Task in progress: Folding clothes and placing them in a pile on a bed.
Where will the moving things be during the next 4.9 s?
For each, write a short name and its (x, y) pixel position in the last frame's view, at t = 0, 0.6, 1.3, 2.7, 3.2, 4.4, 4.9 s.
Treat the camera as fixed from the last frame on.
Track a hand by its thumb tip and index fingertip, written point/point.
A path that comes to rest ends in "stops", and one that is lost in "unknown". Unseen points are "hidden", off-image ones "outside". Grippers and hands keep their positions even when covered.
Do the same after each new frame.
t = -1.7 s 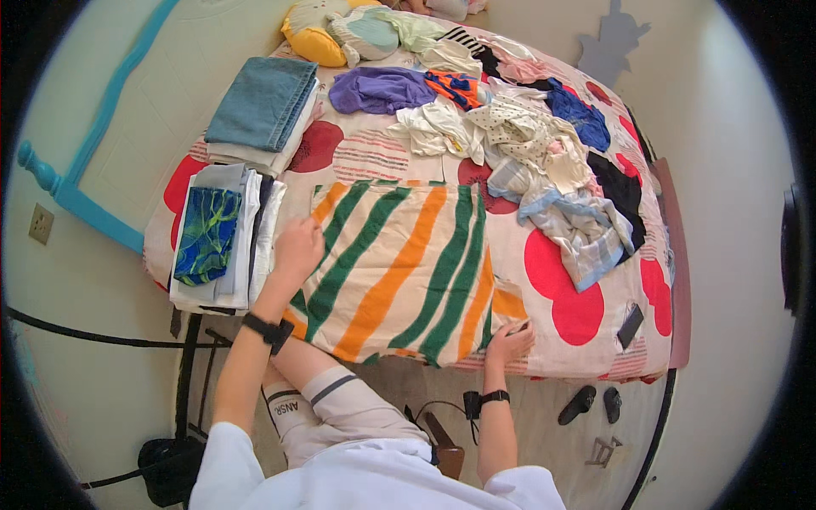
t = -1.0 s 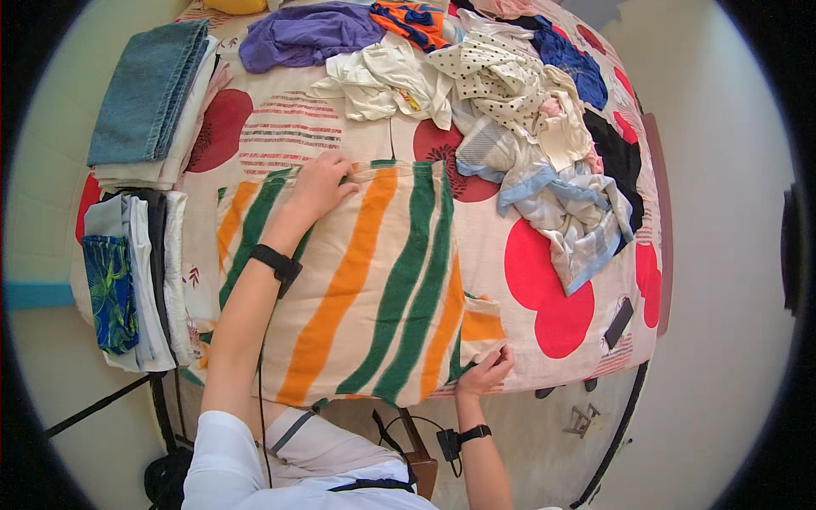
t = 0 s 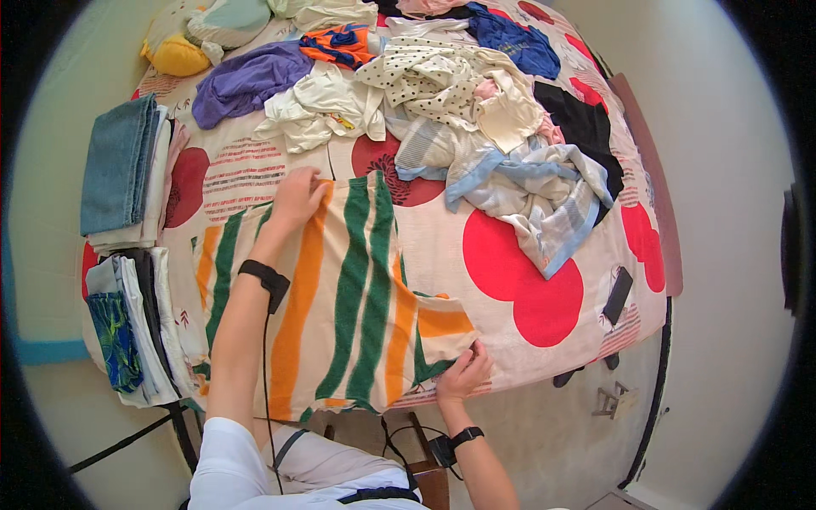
cream T-shirt with green and orange stripes: (315, 296) (318, 304) (307, 300) (304, 294) (301, 303) (296, 306) (308, 304)
left hand: (324, 186)/(316, 175) (376, 191)/(379, 180) (214, 235)/(206, 229) (254, 261)/(241, 241) (375, 395)/(371, 382) (376, 398)/(384, 389) (398, 405)/(392, 381)
right hand: (468, 352)/(476, 344) (459, 351)/(470, 341) (467, 342)/(476, 334) (453, 337)/(469, 337) (467, 331)/(468, 334) (478, 300)/(476, 306) (476, 305)/(471, 305)

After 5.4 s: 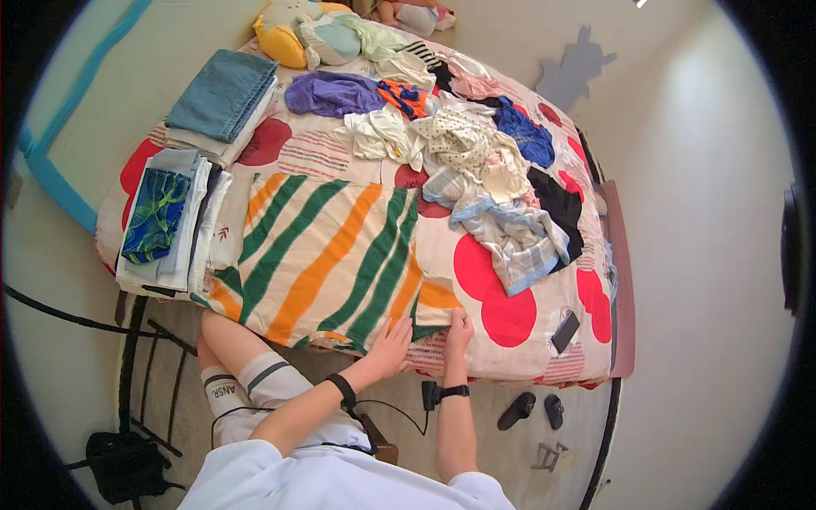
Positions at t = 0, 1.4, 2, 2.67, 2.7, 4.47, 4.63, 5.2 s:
cream T-shirt with green and orange stripes: (329, 261) (327, 259) (317, 261) (320, 255) (318, 255) (343, 255) (305, 260) (308, 260)
left hand: (410, 362)/(410, 327) (405, 323)/(398, 328) (403, 325)/(397, 327) (408, 322)/(403, 323) (409, 322)/(403, 324) (242, 301)/(232, 293) (210, 295)/(193, 297) (225, 293)/(216, 293)
right hand: (457, 308)/(451, 310) (414, 271)/(414, 257) (410, 271)/(411, 270) (406, 264)/(409, 266) (406, 264)/(409, 266) (396, 288)/(409, 267) (381, 287)/(396, 266) (375, 289)/(393, 267)

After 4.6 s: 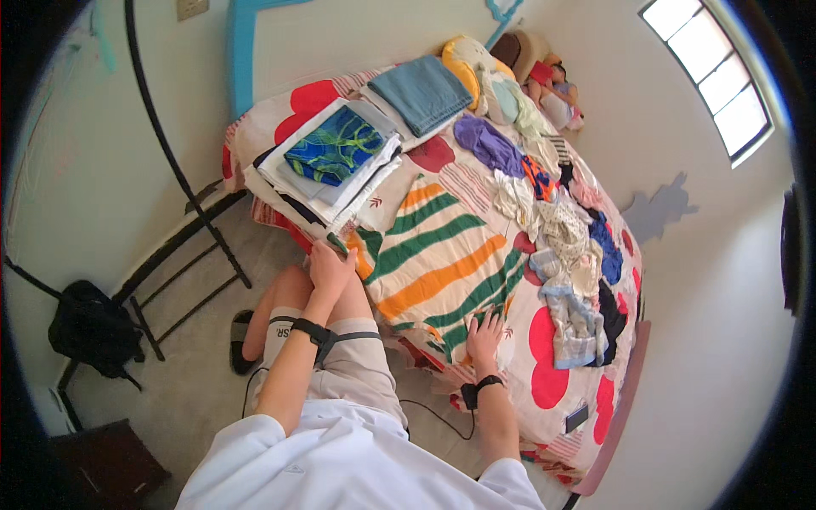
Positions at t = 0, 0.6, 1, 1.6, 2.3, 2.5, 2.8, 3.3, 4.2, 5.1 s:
left hand: (350, 246)/(329, 238) (364, 253)/(353, 248) (359, 254)/(352, 243) (363, 268)/(361, 258) (367, 230)/(355, 222) (368, 239)/(351, 230) (369, 216)/(358, 215) (373, 245)/(348, 233) (353, 249)/(348, 244) (380, 284)/(371, 248)

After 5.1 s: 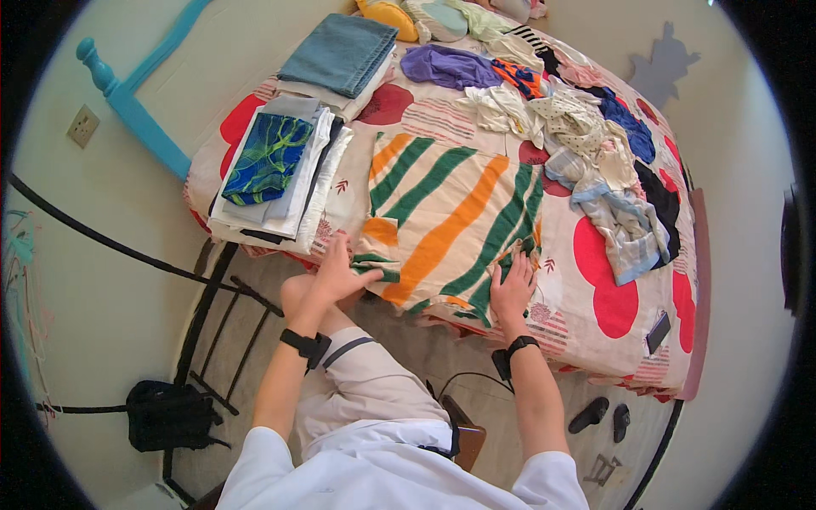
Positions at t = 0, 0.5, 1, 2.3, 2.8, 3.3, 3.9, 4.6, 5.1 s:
left hand: (377, 271)/(352, 236) (357, 270)/(353, 251) (333, 248)/(341, 252) (366, 257)/(367, 249) (359, 255)/(363, 239) (357, 233)/(352, 223) (367, 228)/(366, 209) (364, 229)/(372, 214) (377, 236)/(364, 232)
right hand: (498, 269)/(520, 253) (499, 269)/(520, 255) (500, 268)/(520, 253) (371, 233)/(370, 224) (373, 250)/(372, 245) (360, 244)/(366, 221) (375, 249)/(375, 233) (420, 216)/(395, 222) (405, 230)/(407, 229)

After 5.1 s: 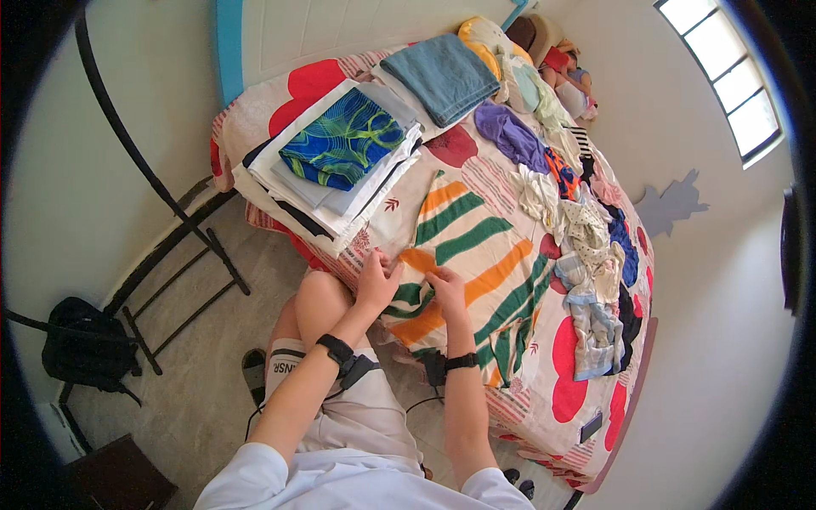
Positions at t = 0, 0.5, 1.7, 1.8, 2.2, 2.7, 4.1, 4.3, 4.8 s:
left hand: (401, 266)/(387, 256) (410, 247)/(394, 268) (415, 259)/(410, 251) (415, 259)/(406, 255) (408, 255)/(399, 251) (405, 256)/(397, 245) (387, 324)/(374, 310) (380, 317)/(372, 310) (383, 322)/(381, 320)
right hand: (427, 271)/(427, 270) (431, 271)/(427, 270) (427, 291)/(427, 291) (429, 291)/(427, 291) (423, 295)/(422, 294) (425, 289)/(425, 292) (428, 281)/(427, 285) (428, 278)/(430, 281) (395, 252)/(404, 246)

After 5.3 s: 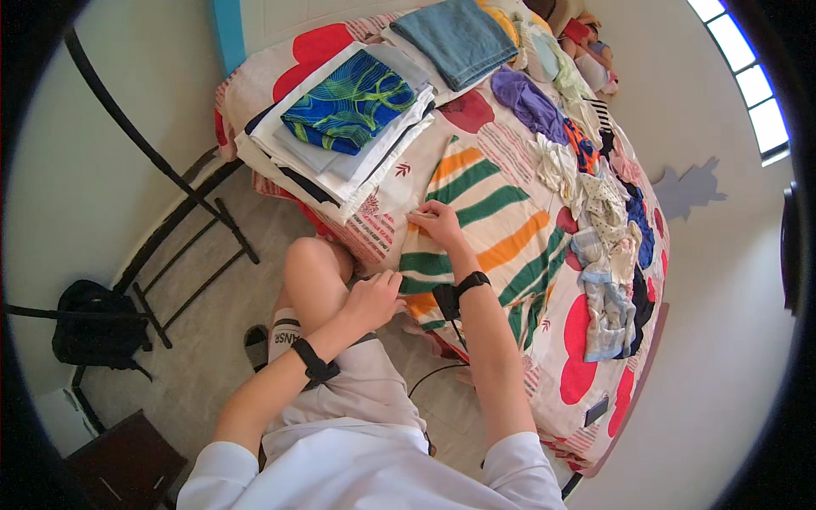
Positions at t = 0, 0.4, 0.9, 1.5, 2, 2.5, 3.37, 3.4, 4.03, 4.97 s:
cream T-shirt with green and orange stripes: (483, 242) (484, 245) (481, 245) (485, 250) (484, 251) (484, 251) (488, 254) (487, 253) (487, 258) (479, 258)
left hand: (400, 298)/(394, 290) (396, 299)/(397, 290) (395, 299)/(397, 289) (403, 275)/(381, 277) (399, 279)/(383, 276) (401, 278)/(387, 274) (396, 278)/(386, 275) (397, 278)/(386, 275) (406, 280)/(388, 282) (392, 214)/(382, 230)
right hand: (411, 217)/(419, 216) (410, 216)/(419, 216) (405, 218)/(416, 216) (411, 213)/(417, 212) (418, 210)/(419, 209) (420, 209)/(422, 215) (419, 212)/(422, 214) (420, 212)/(424, 214) (455, 217)/(458, 213) (437, 266)/(445, 271)

